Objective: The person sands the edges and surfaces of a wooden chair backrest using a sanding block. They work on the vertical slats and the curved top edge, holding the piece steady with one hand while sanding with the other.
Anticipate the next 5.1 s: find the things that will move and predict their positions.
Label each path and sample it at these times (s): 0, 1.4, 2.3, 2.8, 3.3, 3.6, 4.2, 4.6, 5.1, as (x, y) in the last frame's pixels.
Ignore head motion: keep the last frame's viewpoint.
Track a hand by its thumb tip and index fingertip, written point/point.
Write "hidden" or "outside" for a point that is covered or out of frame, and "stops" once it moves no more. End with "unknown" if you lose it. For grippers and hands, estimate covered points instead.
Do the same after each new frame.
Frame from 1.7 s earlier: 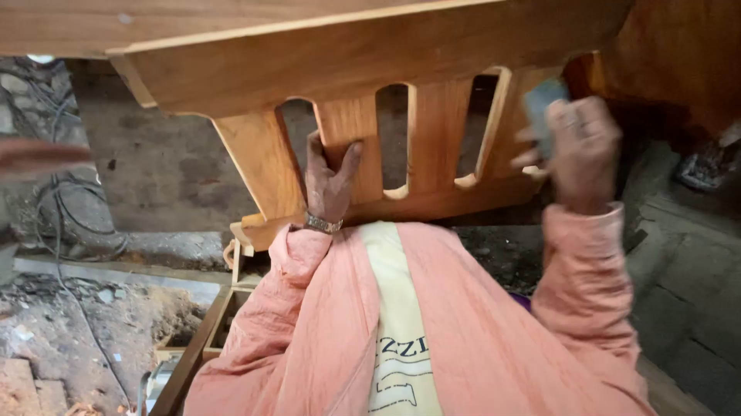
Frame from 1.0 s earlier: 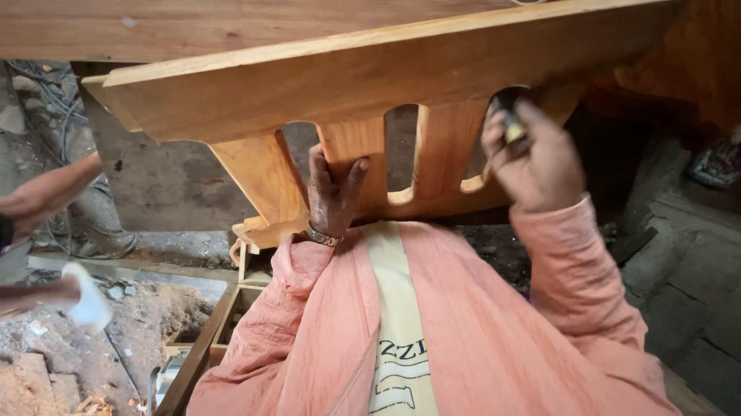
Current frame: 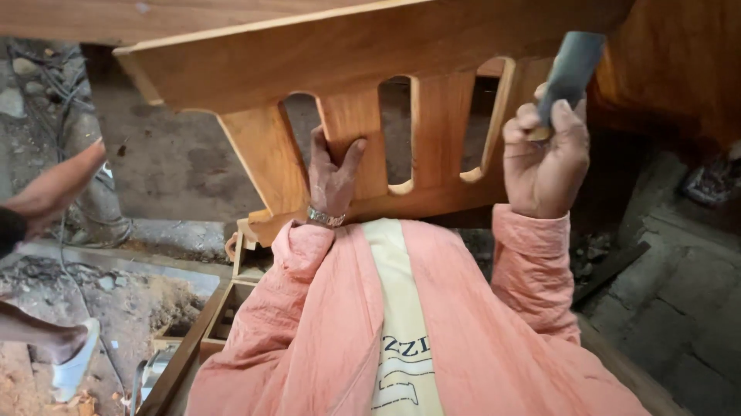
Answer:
slatted wooden chair backrest: (388, 118) (357, 97) (347, 111) (347, 109) (329, 124) (327, 120) (333, 117) (332, 114) (339, 113)
gray and yellow sanding block: (567, 79) (434, 66) (393, 157) (369, 60) (369, 62) (384, 159) (376, 162) (363, 81) (368, 72)
left hand: (364, 141)/(339, 126) (313, 90)/(304, 92) (274, 156)/(260, 136) (258, 180)/(231, 171) (253, 183)/(225, 175) stops
right hand: (557, 103)/(564, 87) (440, 77)/(442, 54) (403, 169)/(410, 170) (384, 81)/(386, 81) (381, 77)/(374, 71) (391, 168)/(403, 159) (379, 181)/(393, 175) (368, 92)/(368, 89) (379, 82)/(373, 77)

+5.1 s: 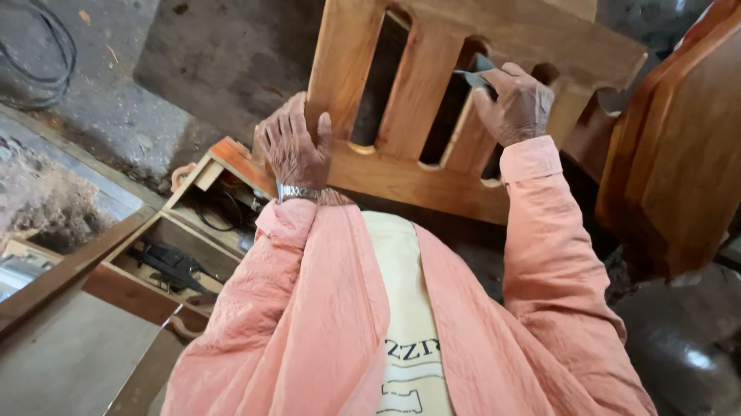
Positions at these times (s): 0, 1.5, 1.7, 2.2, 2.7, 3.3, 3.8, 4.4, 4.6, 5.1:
slatted wooden chair backrest: (449, 95) (460, 98) (459, 100) (466, 99) (470, 98) (472, 99) (472, 101) stops
gray and yellow sanding block: (478, 74) (491, 72) (468, 115) (454, 130) (471, 101) (483, 74) (474, 162) (450, 178) (446, 173) (462, 166)
left hand: (324, 117)/(302, 95) (473, 88)/(489, 59) (455, 157)/(459, 125) (450, 141)/(461, 116) (464, 121)/(477, 91) (465, 94)/(496, 57) (447, 158)/(483, 148) (442, 179)/(443, 178) (438, 157)/(440, 169) (445, 149)/(463, 159)
right hand: (484, 87)/(479, 81) (558, 139)/(578, 127) (561, 138)/(579, 127) stops

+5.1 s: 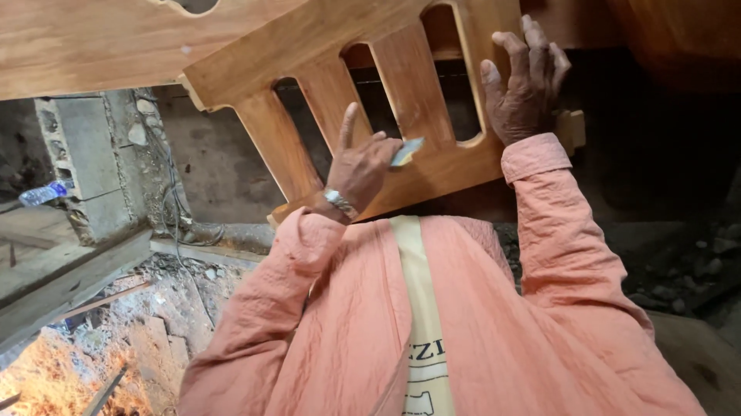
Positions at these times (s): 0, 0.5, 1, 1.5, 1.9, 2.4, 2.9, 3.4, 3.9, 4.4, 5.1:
slatted wooden chair backrest: (375, 97) (374, 101) (351, 91) (378, 92) (368, 96) (279, 66) (245, 131) (203, 178) (187, 202) (205, 196) (210, 188)
gray and yellow sanding block: (404, 151) (369, 135) (412, 125) (431, 174) (418, 166) (373, 141) (251, 155) (280, 119) (295, 149) (296, 163) (312, 152)
left hand: (377, 147)/(400, 145) (367, 146)/(370, 134) (324, 91)/(302, 51) (310, 41)/(283, 8) (292, 52)/(260, 37) (168, 39)/outside (158, 176)/(114, 134) (93, 233)/(67, 191) (91, 233)/(64, 205) (98, 231)/(64, 200) (103, 229)/(68, 198)
right hand: (486, 60)/(498, 38) (493, 64)/(498, 46) (416, 142)/(426, 134) (435, 187)/(435, 187) (421, 178)/(423, 181) (383, 158)/(402, 145) (242, 189)/(233, 157) (295, 173)/(304, 154) (289, 176)/(300, 152) (290, 182)/(294, 158) (306, 173)/(302, 155)

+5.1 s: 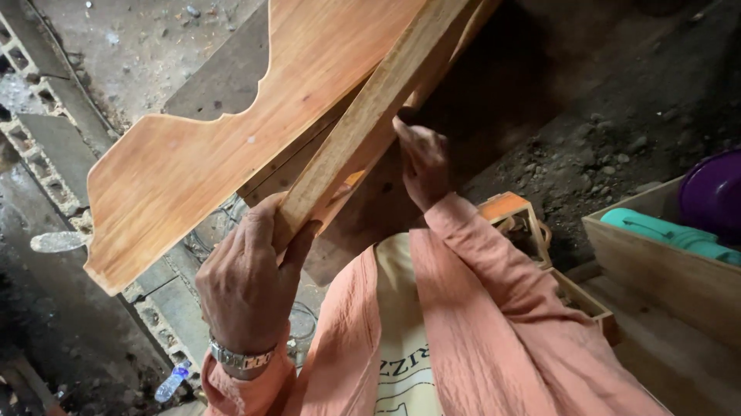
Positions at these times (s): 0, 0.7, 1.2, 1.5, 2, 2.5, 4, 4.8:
slatted wooden chair backrest: (380, 121) (365, 120) (360, 129) (354, 131) (350, 122) (351, 140) (359, 116) (364, 116)
left hand: (315, 218)/(282, 200) (310, 214)/(281, 195) (312, 218)/(277, 197) (311, 211)/(275, 192) (308, 208)/(277, 193) (303, 205)/(272, 195) (305, 211)/(276, 194) (311, 211)/(280, 198)
right hand: (407, 142)/(398, 124) (410, 137)/(397, 131) (403, 136)/(400, 115) (404, 141)/(398, 115) (416, 134)/(403, 133) (403, 127)/(398, 113) (392, 133)/(409, 120) (414, 127)/(415, 134)

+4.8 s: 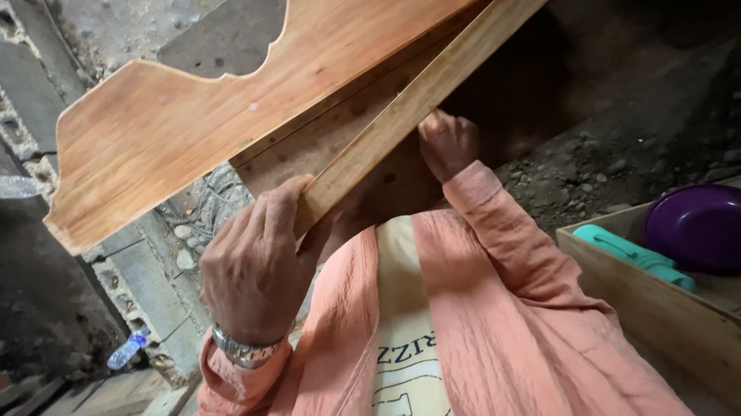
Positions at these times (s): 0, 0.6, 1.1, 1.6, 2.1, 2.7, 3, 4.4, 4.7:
slatted wooden chair backrest: (411, 110) (411, 104) (412, 105) (414, 98) (413, 99) (419, 100) (422, 92) (454, 77) (457, 69)
gray and yellow sanding block: (420, 104) (425, 105) (424, 104) (424, 102) (430, 105) (447, 98) (447, 132) (426, 141) (444, 95)
left hand: (338, 203)/(306, 185) (328, 197)/(302, 176) (333, 200)/(304, 182) (323, 197)/(302, 173) (325, 198)/(304, 175) (335, 204)/(305, 182) (330, 198)/(303, 181) (365, 182)/(343, 164) (366, 178)/(344, 156)
right hand: (429, 123)/(428, 131) (418, 118)/(419, 122) (417, 120)/(425, 129) (412, 118)/(418, 124) (422, 126)/(416, 113) (433, 122)/(429, 110) (470, 123)/(479, 141) (439, 131)/(438, 131) (471, 111)/(455, 102)

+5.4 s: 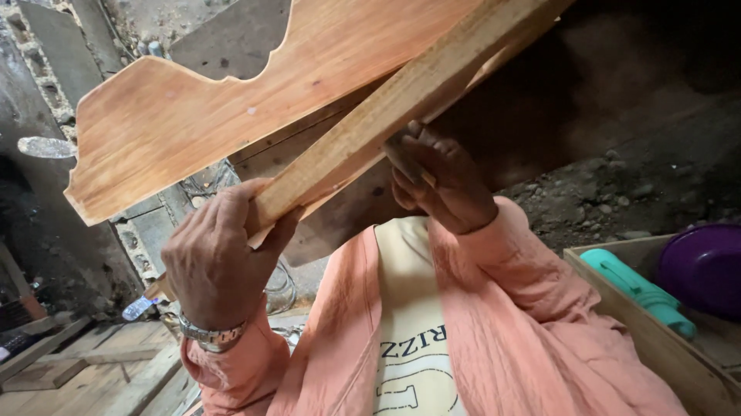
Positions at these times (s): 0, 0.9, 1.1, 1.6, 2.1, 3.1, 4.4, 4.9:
gray and yellow sanding block: (406, 158) (411, 138) (410, 140) (411, 138) (411, 149) (397, 162) (396, 170) (401, 156)
right hand: (402, 144)/(417, 153) (419, 159)/(428, 148) (426, 143)/(438, 152) (419, 140)/(441, 144) (413, 136)/(433, 156) (395, 134)/(392, 158) (394, 145)/(405, 164) (404, 154)/(396, 132)

